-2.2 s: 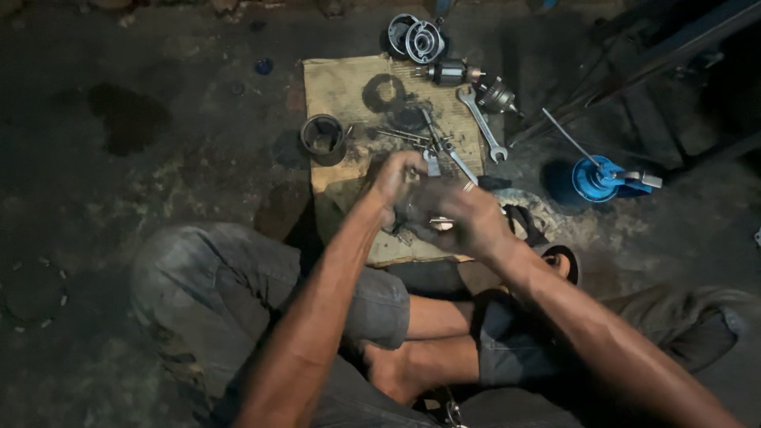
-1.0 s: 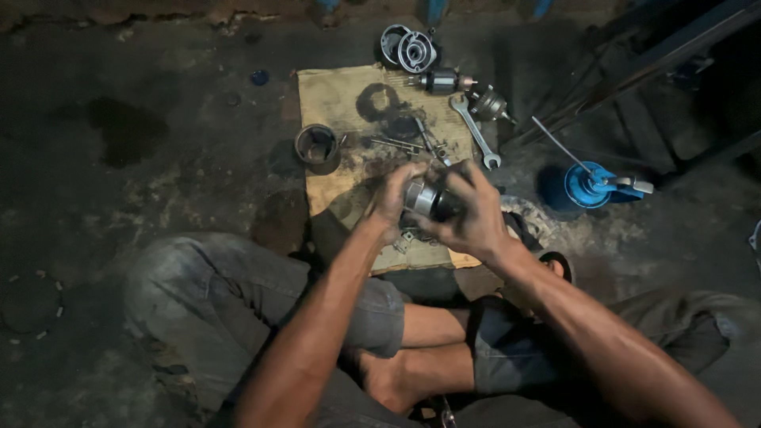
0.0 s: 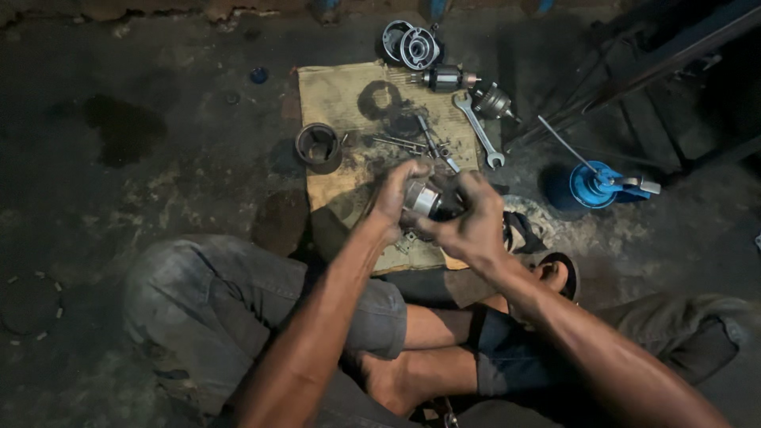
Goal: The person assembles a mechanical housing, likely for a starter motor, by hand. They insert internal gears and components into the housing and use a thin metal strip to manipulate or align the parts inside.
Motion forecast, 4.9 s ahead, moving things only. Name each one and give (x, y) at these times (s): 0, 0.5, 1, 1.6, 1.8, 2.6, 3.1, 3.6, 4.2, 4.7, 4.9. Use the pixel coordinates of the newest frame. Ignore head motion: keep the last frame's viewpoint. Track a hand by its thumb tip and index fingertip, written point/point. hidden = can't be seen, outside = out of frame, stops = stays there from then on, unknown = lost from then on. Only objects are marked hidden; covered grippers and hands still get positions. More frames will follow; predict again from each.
silver and black starter motor housing: (428, 200) (426, 201) (424, 197) (418, 193) (417, 195) (419, 191) (425, 190) (420, 185) (423, 183) (432, 191) (432, 189)
thin brown sandpaper strip: hidden hidden (474, 169) hidden hidden (438, 193) (443, 185) (439, 185) (461, 179) stops
left hand: (421, 168)/(436, 168) (421, 170)/(432, 175) (413, 166)/(426, 171) (416, 167)/(427, 177) (414, 167)/(427, 173) (412, 166)/(406, 160) (422, 173)/(406, 160) (412, 167)/(406, 161) (411, 162)/(410, 141) (431, 176)/(429, 139) (434, 172)/(426, 146)
right hand: (421, 222)/(442, 186) (426, 224)/(431, 209) (471, 170)/(456, 160) (446, 211)/(436, 207) (450, 213)/(442, 206) (446, 171)/(450, 166) (442, 169)/(458, 155) (443, 171)/(460, 162) (479, 152)/(475, 148) (472, 148)/(470, 155) (473, 154)/(467, 160)

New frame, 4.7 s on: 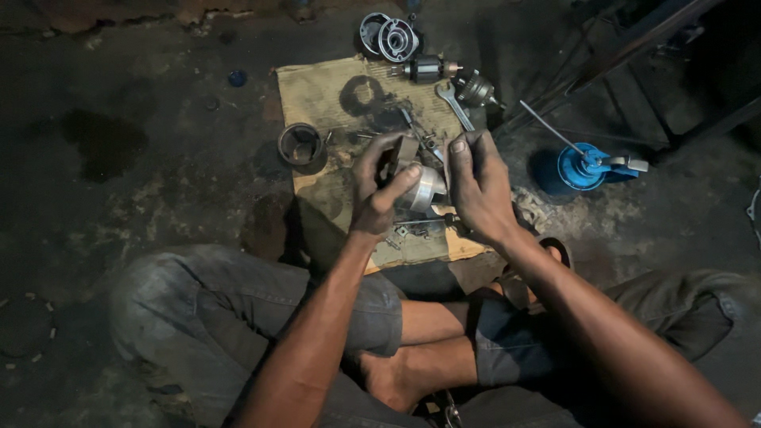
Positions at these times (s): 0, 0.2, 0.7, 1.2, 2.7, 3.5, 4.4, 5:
thin brown sandpaper strip: (449, 169) (446, 168) hidden hidden hidden (447, 160) (446, 142) (449, 150)
left hand: (415, 172)/(412, 134) (418, 167)/(410, 142) (417, 167)/(400, 151) (429, 182)/(407, 156) (411, 172)/(401, 150) (387, 159)/(385, 139) (391, 156)/(402, 160) (400, 165)/(399, 156)
right hand: (456, 142)/(455, 148) (457, 147)/(452, 154) (435, 165)/(431, 164) (438, 165)/(435, 160) (439, 169)/(436, 160) (441, 156)/(440, 148) (430, 169)/(431, 171) (446, 178)/(433, 171)

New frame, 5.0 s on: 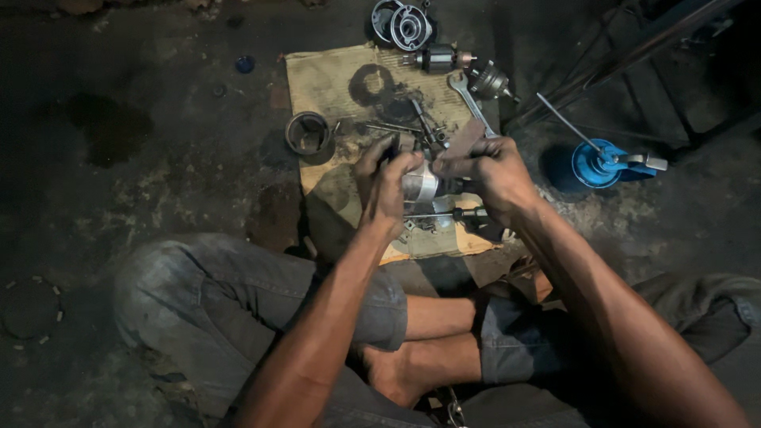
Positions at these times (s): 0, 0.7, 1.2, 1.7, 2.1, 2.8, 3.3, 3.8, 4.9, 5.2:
thin brown sandpaper strip: (461, 143) (462, 146) (462, 148) (458, 160) (456, 168) (461, 159) (465, 157) (460, 166) (456, 172) (464, 163)
left hand: (410, 157)/(409, 147) (411, 162)/(411, 156) (404, 159)/(405, 157) (399, 160)/(409, 162) (398, 160)/(410, 162) (410, 164)/(411, 157) (398, 158)/(399, 146) (397, 163)/(412, 165) (408, 159)/(419, 161) (408, 158)/(413, 158)
right hand: (457, 171)/(444, 164) (446, 168)/(440, 161) (452, 167)/(444, 164) (429, 165)/(434, 165) (431, 170)/(436, 174) (435, 162)/(443, 170) (437, 162)/(438, 167) (435, 168)/(445, 171) (438, 180)/(443, 167) (446, 172)/(455, 167)

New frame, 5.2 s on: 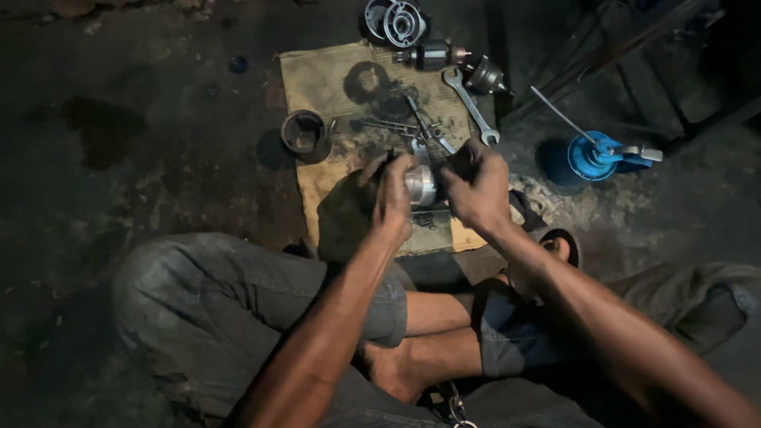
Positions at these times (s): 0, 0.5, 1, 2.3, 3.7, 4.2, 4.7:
silver and black starter motor housing: (420, 183) (414, 168) (400, 173) (412, 179) stops
thin brown sandpaper strip: (460, 160) (481, 145) (454, 159) (432, 187) (430, 186) (445, 179) hidden
left hand: (404, 157)/(409, 157) (393, 152)/(394, 124) (379, 130)/(395, 123) (418, 135)/(418, 140) (409, 141)/(417, 144) (412, 149)/(419, 137) (413, 145)/(421, 136)
right hand: (442, 169)/(451, 165) (454, 148)/(459, 150) (428, 168)/(426, 166) (445, 184)/(424, 170) (434, 184)/(417, 171) (440, 172)/(430, 164) (438, 179)/(421, 165)

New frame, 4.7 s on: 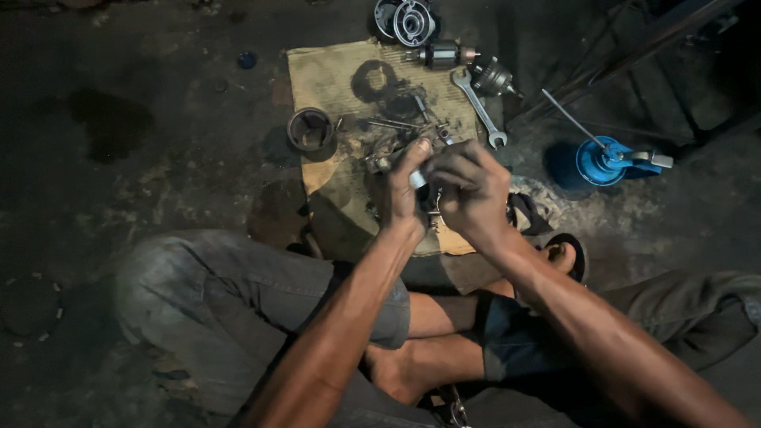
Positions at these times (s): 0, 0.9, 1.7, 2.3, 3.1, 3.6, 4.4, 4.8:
silver and black starter motor housing: (419, 177) (419, 178) (407, 166) (405, 166) (405, 165) (406, 173) stops
thin brown sandpaper strip: hidden hidden (486, 146) (466, 143) (469, 139) (444, 153) (439, 159) (457, 147)
left hand: (422, 144)/(430, 134) (418, 150)/(427, 142) (394, 144)/(420, 133) (384, 146)/(393, 139) (383, 153)/(404, 138) (389, 156)/(399, 149) (393, 155)/(401, 160) (388, 151)/(399, 145)
right hand: (446, 178)/(429, 164) (447, 182)/(431, 164) (462, 157)/(461, 152) (435, 154)/(433, 151) (447, 151)/(441, 152) (425, 161)/(432, 159) (422, 166)/(437, 153) (435, 153)/(450, 135)

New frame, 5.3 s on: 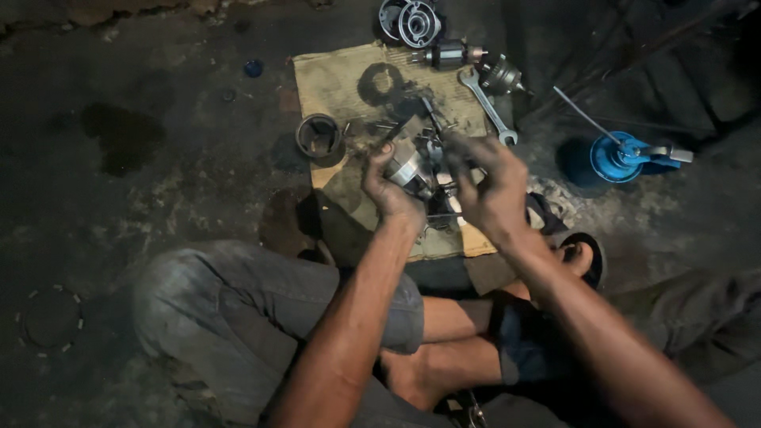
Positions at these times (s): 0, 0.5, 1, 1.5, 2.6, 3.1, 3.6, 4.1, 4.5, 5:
thin brown sandpaper strip: (458, 159) (439, 185) (438, 182) (437, 175) (447, 173) (447, 173) (438, 167) hidden hidden hidden
left hand: (386, 148)/(399, 141) (399, 157)/(408, 148) (399, 160)/(407, 163) (397, 157)/(409, 152) (410, 166)/(419, 163) (413, 166)/(419, 166) (409, 163)/(421, 157) (413, 151)/(427, 146) (411, 154)/(437, 155) (414, 146)/(443, 149)
right hand: (455, 160)/(448, 135) (424, 184)/(422, 172) (422, 181)/(425, 170) (415, 183)/(432, 147) (420, 180)/(434, 151) (421, 179)/(433, 147) (420, 173)/(442, 136) (421, 216)/(446, 133) (419, 229)/(447, 140) (417, 234)/(443, 138)

